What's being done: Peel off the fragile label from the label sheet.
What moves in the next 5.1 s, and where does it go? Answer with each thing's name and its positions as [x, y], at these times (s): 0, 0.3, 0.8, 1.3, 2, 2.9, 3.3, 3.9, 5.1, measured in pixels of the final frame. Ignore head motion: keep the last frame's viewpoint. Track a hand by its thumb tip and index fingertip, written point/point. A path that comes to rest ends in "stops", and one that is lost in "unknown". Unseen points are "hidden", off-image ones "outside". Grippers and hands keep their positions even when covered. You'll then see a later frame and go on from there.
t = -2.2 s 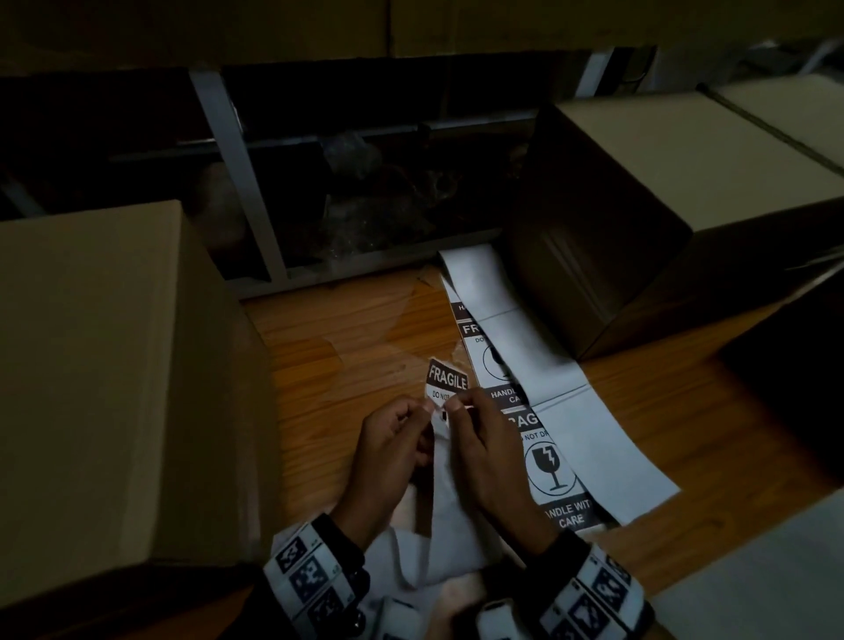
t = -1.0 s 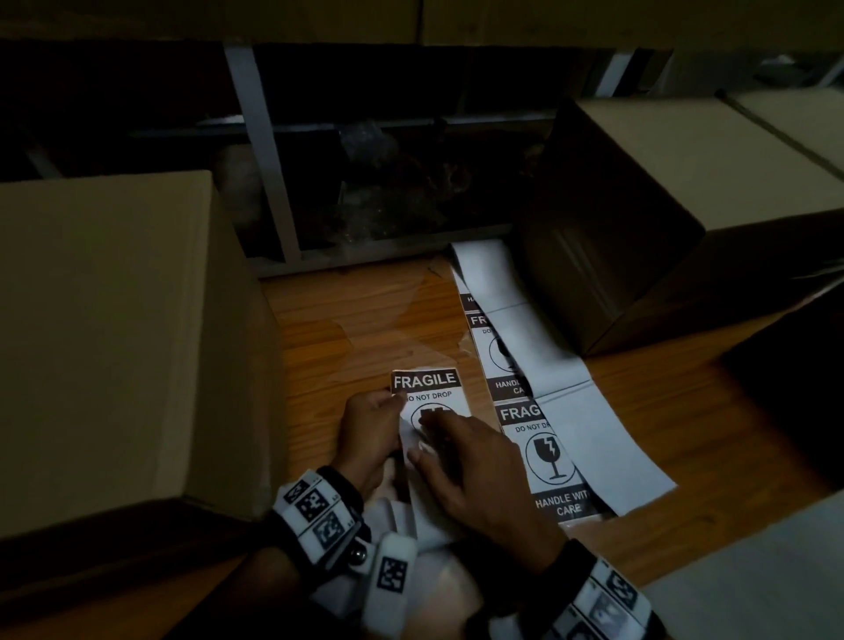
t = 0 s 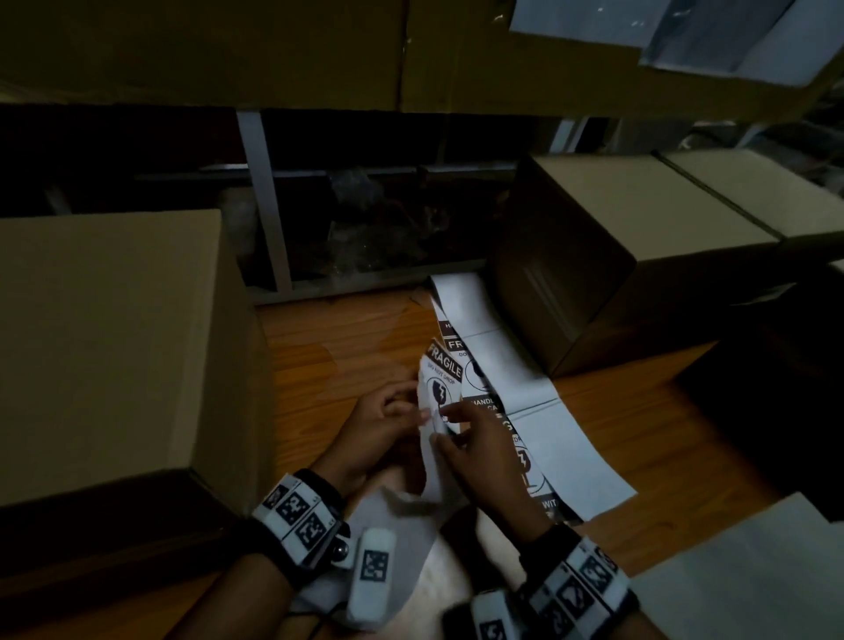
crumpled white label backing paper: [429, 475] [416, 485] [440, 420] [565, 423] [620, 409] [674, 394] stops
long folded label sheet: [501, 369] [501, 369] [501, 369] [501, 369] [501, 369] [486, 392] [479, 390] [476, 383] [471, 365]
fragile label: [529, 468] [529, 468] [529, 468] [529, 468] [529, 468] [529, 468] [529, 468] [457, 493] [457, 467]
left hand: [430, 412]/[428, 389] [416, 451]/[425, 415] [397, 387]/[402, 374] [582, 411]/[579, 419] [550, 497]/[551, 480] [420, 494]/[424, 484] [414, 456]/[430, 455] [420, 441]/[423, 434] [421, 404]/[421, 408]
right hand: [435, 433]/[444, 409] [439, 454]/[435, 429] [463, 422]/[463, 394] [620, 390]/[595, 384] [676, 433]/[676, 391] [473, 496]/[466, 485] [460, 504]/[454, 478] [440, 432]/[436, 431] [439, 415]/[438, 417]

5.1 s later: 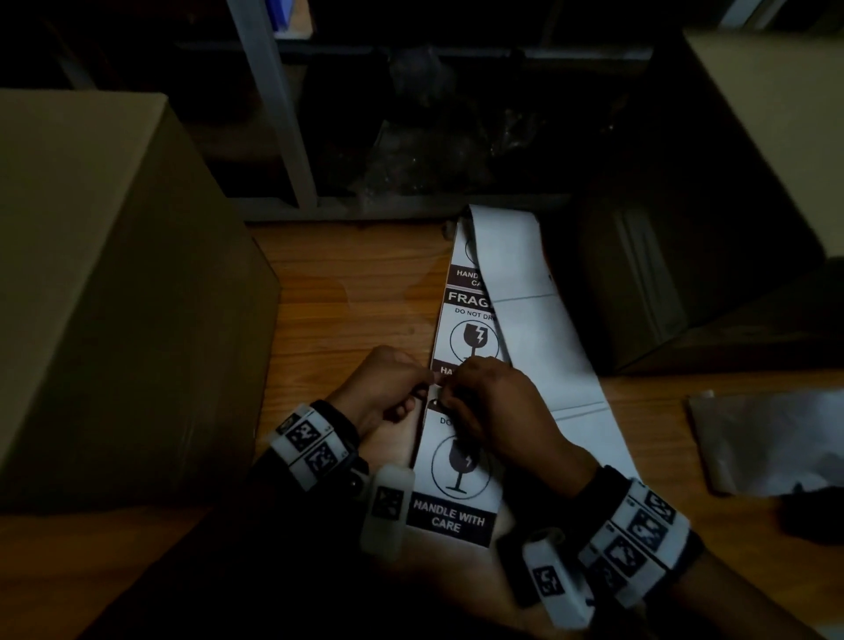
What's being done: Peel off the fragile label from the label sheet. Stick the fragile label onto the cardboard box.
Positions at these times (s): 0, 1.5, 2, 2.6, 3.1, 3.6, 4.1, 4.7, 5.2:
long folded label sheet: [508, 343] [529, 405] [541, 418] hidden hidden hidden hidden hidden hidden
fragile label: [459, 462] outside outside hidden hidden hidden hidden outside outside
left hand: [435, 377]/[432, 384] [443, 367]/[440, 372] [469, 397]/[439, 372] outside/[615, 638] unknown
right hand: [447, 401]/[449, 401] outside outside outside unknown

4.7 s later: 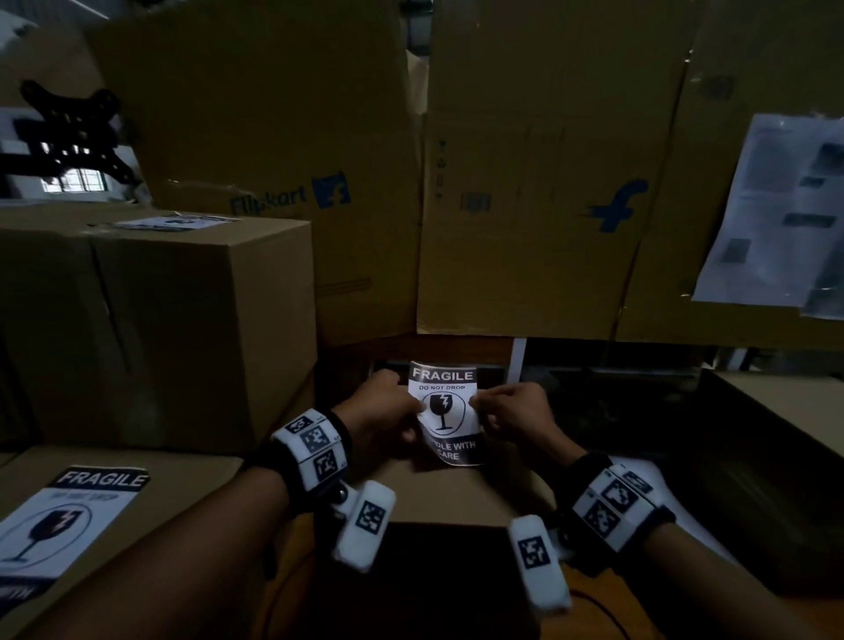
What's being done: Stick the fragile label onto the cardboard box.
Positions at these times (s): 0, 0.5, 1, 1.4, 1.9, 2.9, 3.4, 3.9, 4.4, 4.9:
fragile label: [444, 413] [437, 426] [437, 432] [433, 434] [431, 435] [441, 436] [434, 438] [431, 438] [434, 438] [442, 445]
brown cardboard box: [435, 517] [435, 517] [435, 517] [435, 517] [435, 517] [435, 517] [435, 517] [435, 517] [435, 517] [446, 535]
left hand: [419, 411]/[425, 408] [410, 428]/[400, 384] [409, 428]/[435, 406] [410, 438]/[418, 424] [432, 494]/[418, 444] [465, 460]/[423, 398] [429, 473]/[408, 397] [420, 477]/[405, 415] [433, 482]/[408, 404] [411, 463]/[351, 416]
right hand: [476, 404]/[476, 411] [466, 420]/[469, 422] [465, 421]/[473, 427] [452, 424]/[470, 425] [434, 459]/[439, 442] [469, 473]/[471, 438] [450, 475]/[451, 399] [443, 464]/[452, 400] [456, 468]/[471, 414] [482, 481]/[527, 434]

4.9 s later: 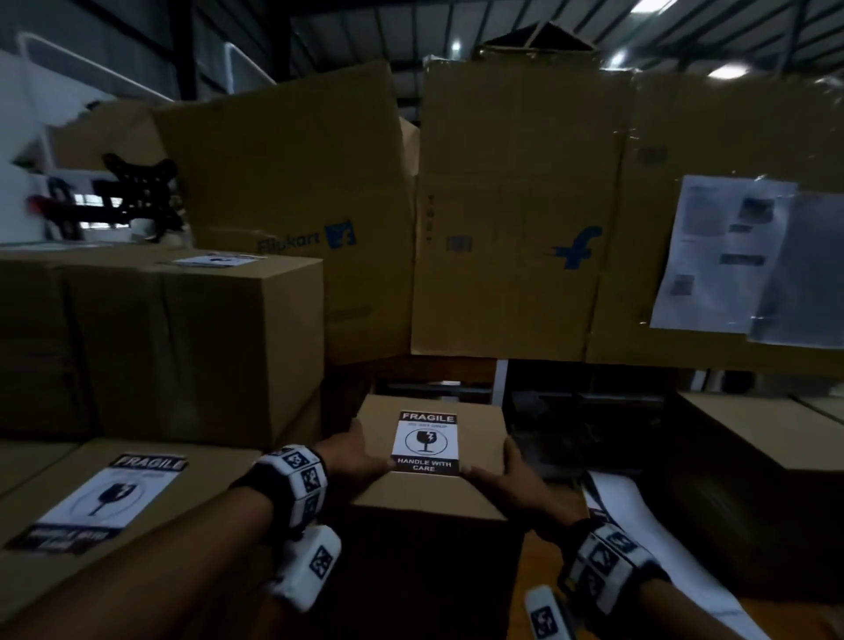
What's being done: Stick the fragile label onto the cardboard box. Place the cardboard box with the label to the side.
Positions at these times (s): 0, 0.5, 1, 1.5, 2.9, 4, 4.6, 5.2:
fragile label: [426, 442] [467, 479] [162, 238] outside outside hidden hidden hidden
brown cardboard box: [425, 508] [467, 588] [40, 513] outside outside stops
left hand: [400, 457]/[352, 421] [385, 523]/[345, 463] outside outside outside outside outside outside
right hand: [456, 467]/[500, 437] [525, 551]/[590, 473] [312, 398]/[355, 286] outside outside outside outside outside

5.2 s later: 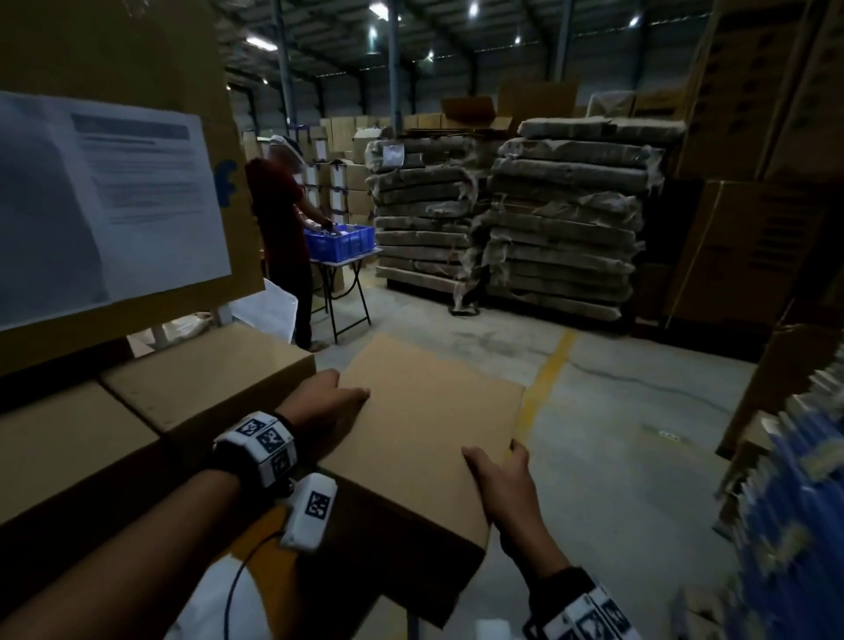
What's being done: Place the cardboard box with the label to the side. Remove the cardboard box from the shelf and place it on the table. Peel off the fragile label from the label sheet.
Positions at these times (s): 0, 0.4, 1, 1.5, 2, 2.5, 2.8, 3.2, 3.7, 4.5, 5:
brown cardboard box: [409, 462] [428, 466] hidden hidden hidden hidden hidden hidden hidden hidden hidden
left hand: [368, 389]/[346, 392] [323, 384]/[304, 359] unknown
right hand: [469, 443]/[505, 437] [503, 490]/[591, 484] unknown

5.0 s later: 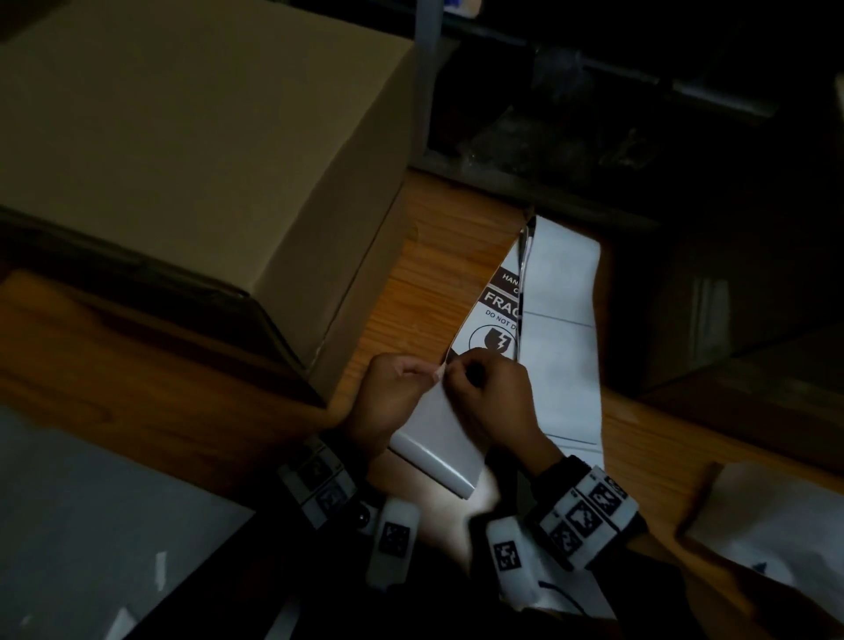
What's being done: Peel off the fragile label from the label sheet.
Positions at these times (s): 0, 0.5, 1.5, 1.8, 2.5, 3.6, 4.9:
long folded label sheet: [525, 363] [538, 348] [545, 351] [549, 341] [518, 371] [515, 360] [520, 331]
fragile label: [489, 338] [492, 335] [496, 338] [491, 343] [498, 339] [508, 324] [533, 298]
left hand: [434, 370]/[443, 369] [452, 401]/[437, 345] [457, 408]/[433, 359] [446, 412]/[439, 371] [474, 432]/[481, 381] [454, 384]/[428, 340] [491, 387]/[486, 319]
right hand: [454, 365]/[450, 374] [466, 361]/[464, 374] [470, 359]/[472, 371] [495, 359]/[491, 367] [514, 342]/[512, 355] [531, 316]/[531, 334] [582, 265]/[584, 288]

